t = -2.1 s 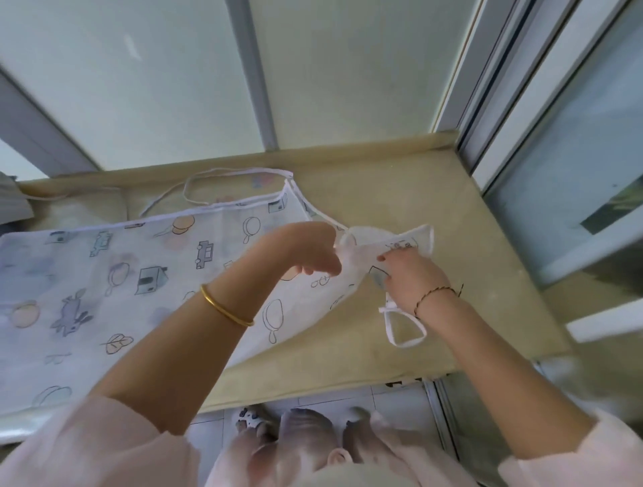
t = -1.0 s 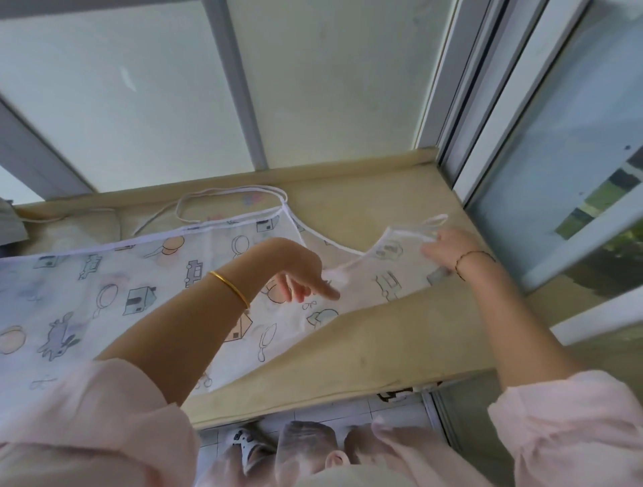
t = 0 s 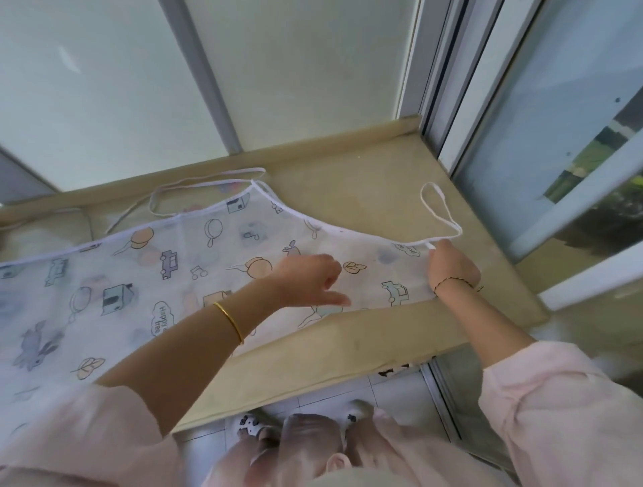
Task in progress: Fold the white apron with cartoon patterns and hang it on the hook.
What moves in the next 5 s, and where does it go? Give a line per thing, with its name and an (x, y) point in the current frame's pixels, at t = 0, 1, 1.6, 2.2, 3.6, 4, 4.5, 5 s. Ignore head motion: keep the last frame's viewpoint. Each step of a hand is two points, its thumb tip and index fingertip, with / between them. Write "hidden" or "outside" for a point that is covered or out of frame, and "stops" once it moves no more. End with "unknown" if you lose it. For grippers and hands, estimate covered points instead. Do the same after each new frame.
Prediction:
white cartoon-patterned apron: (186, 296) (196, 298) (211, 284) (194, 304) (141, 318) (139, 319) (144, 325) (176, 309)
left hand: (348, 299)/(325, 284) (337, 348)/(321, 347) (359, 295)/(362, 254) (230, 276)/(230, 266) (104, 430)/(101, 408) (108, 412)/(104, 403) (121, 398)/(118, 389) (144, 249)/(143, 226)
right hand: (443, 250)/(441, 247) (449, 265)/(450, 252) (401, 257)/(394, 249) (267, 277)/(255, 263) (182, 334)/(193, 318) (175, 346)/(179, 322) (185, 362)/(201, 338) (211, 251)/(214, 244)

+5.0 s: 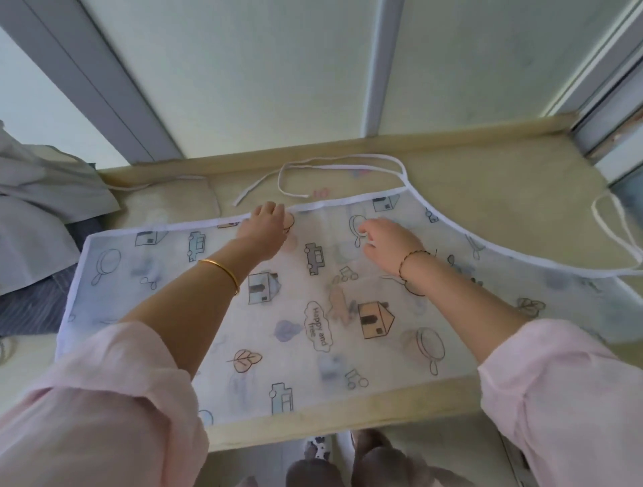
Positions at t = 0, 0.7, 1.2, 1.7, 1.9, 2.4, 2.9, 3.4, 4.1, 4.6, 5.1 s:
white cartoon-patterned apron: (316, 296) (314, 296) (303, 228) (315, 249) (316, 251) (323, 245) (321, 248) (319, 254) (364, 237) (376, 229) (381, 225)
left hand: (284, 228)/(280, 203) (279, 227)/(271, 211) (209, 179)/(219, 169) (197, 281)/(212, 255) (188, 287)/(200, 261) (327, 291)/(326, 272) (323, 285)/(319, 273) (444, 269)/(453, 255) (533, 223)/(535, 216) (512, 213)/(521, 206) (521, 200)/(520, 205)
right hand: (367, 240)/(363, 232) (341, 207)/(334, 195) (384, 160)/(370, 146) (388, 270)/(374, 260) (386, 278)/(378, 272) (367, 257)/(371, 248) (409, 404)/(421, 425) (485, 348)/(477, 357) (604, 219)/(602, 219) (577, 209)/(583, 210) (560, 201)/(566, 206)

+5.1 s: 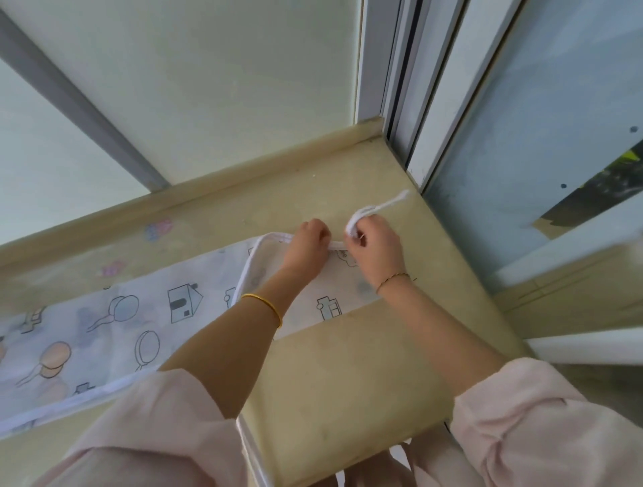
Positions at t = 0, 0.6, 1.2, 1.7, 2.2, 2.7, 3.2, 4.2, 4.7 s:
white cartoon-patterned apron: (126, 326) (124, 337) (123, 337) (124, 334) (125, 329) (123, 337) (120, 340) outside (137, 305)
left hand: (323, 234)/(326, 239) (294, 259)/(287, 239) (284, 262)/(280, 265) (270, 236)/(266, 221) (257, 236)/(257, 227) (215, 260)/(227, 248) outside outside (41, 245)/(59, 241)
right hand: (350, 234)/(353, 241) (364, 250)/(362, 243) (353, 248)/(363, 248) (333, 244)/(330, 244) (310, 291)/(306, 277) (276, 267)/(267, 261) (58, 376)/(52, 361) outside (165, 323)/(177, 306)

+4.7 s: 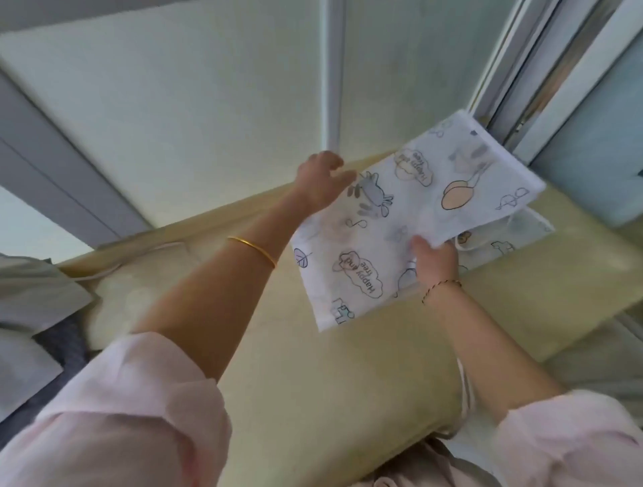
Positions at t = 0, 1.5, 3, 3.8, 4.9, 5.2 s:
white cartoon-patterned apron: (402, 221) (420, 277) (380, 282) (380, 281) (384, 245) (376, 265)
left hand: (353, 169)/(340, 176) (378, 265)/(359, 261) (352, 267)/(351, 256) (363, 422)/(363, 382) (323, 197)/(353, 227) (345, 279)/(341, 286)
right hand: (415, 238)/(414, 230) (479, 252)/(500, 258) (408, 274)/(399, 267) (422, 289)/(405, 284) (419, 279)/(420, 280) (420, 277)/(426, 281)

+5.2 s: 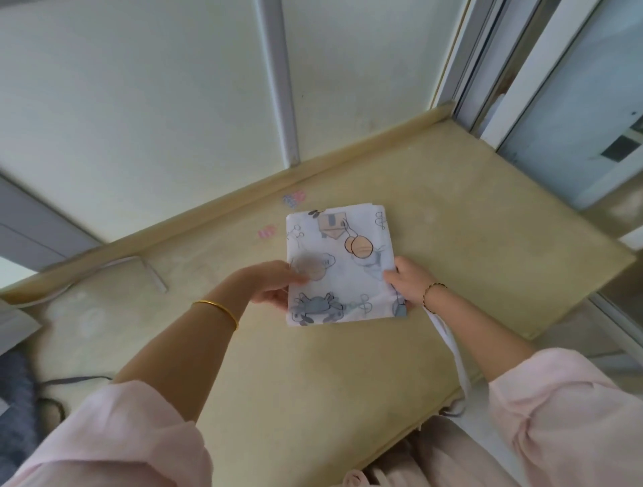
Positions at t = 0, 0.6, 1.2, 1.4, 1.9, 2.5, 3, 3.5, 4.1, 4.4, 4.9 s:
white cartoon-patterned apron: (342, 266) (336, 275) (339, 278) (337, 280) (335, 284) (324, 155) (322, 284) (327, 309) (320, 299) stops
left hand: (309, 283)/(307, 290) (298, 289)/(303, 313) (332, 277)/(336, 241) (327, 271)/(331, 238) (306, 244)/(293, 227) (286, 130)/(282, 142) (315, 327)/(305, 327) (314, 317)/(324, 319) (286, 290)/(289, 305) (284, 295)/(262, 279) (323, 299)/(322, 282)
right hand: (387, 275)/(392, 279) (380, 265)/(388, 275) (375, 240)/(379, 224) (351, 233)/(342, 207) (348, 244)/(348, 226) (362, 129)/(359, 119) (363, 312)/(364, 305) (365, 291)/(373, 298) (367, 265)/(376, 273) (366, 268)/(376, 271) (336, 295)/(338, 275)

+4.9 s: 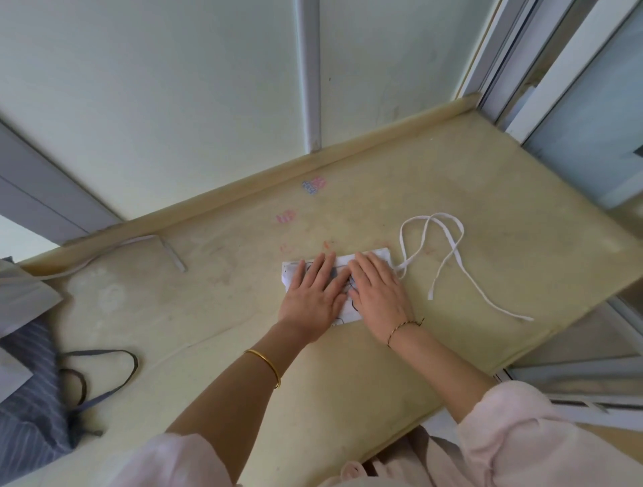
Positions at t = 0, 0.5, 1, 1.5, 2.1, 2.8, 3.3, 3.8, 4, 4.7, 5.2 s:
white cartoon-patterned apron: (342, 287) (338, 289) (342, 285) (345, 286) (342, 289) (349, 288) (359, 275) (339, 264) (343, 253) (338, 230) (340, 235)
left hand: (342, 286)/(340, 270) (324, 310)/(315, 282) (328, 314)/(328, 287) (318, 299)/(314, 296) (319, 280)/(305, 280) (319, 281)/(302, 263) (355, 255)/(367, 258) (327, 256)/(342, 260) (336, 245)/(353, 243) (338, 219)/(358, 220) (335, 227)/(355, 231)
right hand: (356, 283)/(358, 264) (353, 289)/(360, 267) (368, 326)/(370, 288) (362, 278)/(375, 278) (359, 264)/(367, 257) (368, 282)/(377, 270) (373, 236)/(374, 223) (385, 203)/(392, 194) (373, 187)/(385, 184) (368, 198)/(378, 192) (363, 205)/(368, 186)

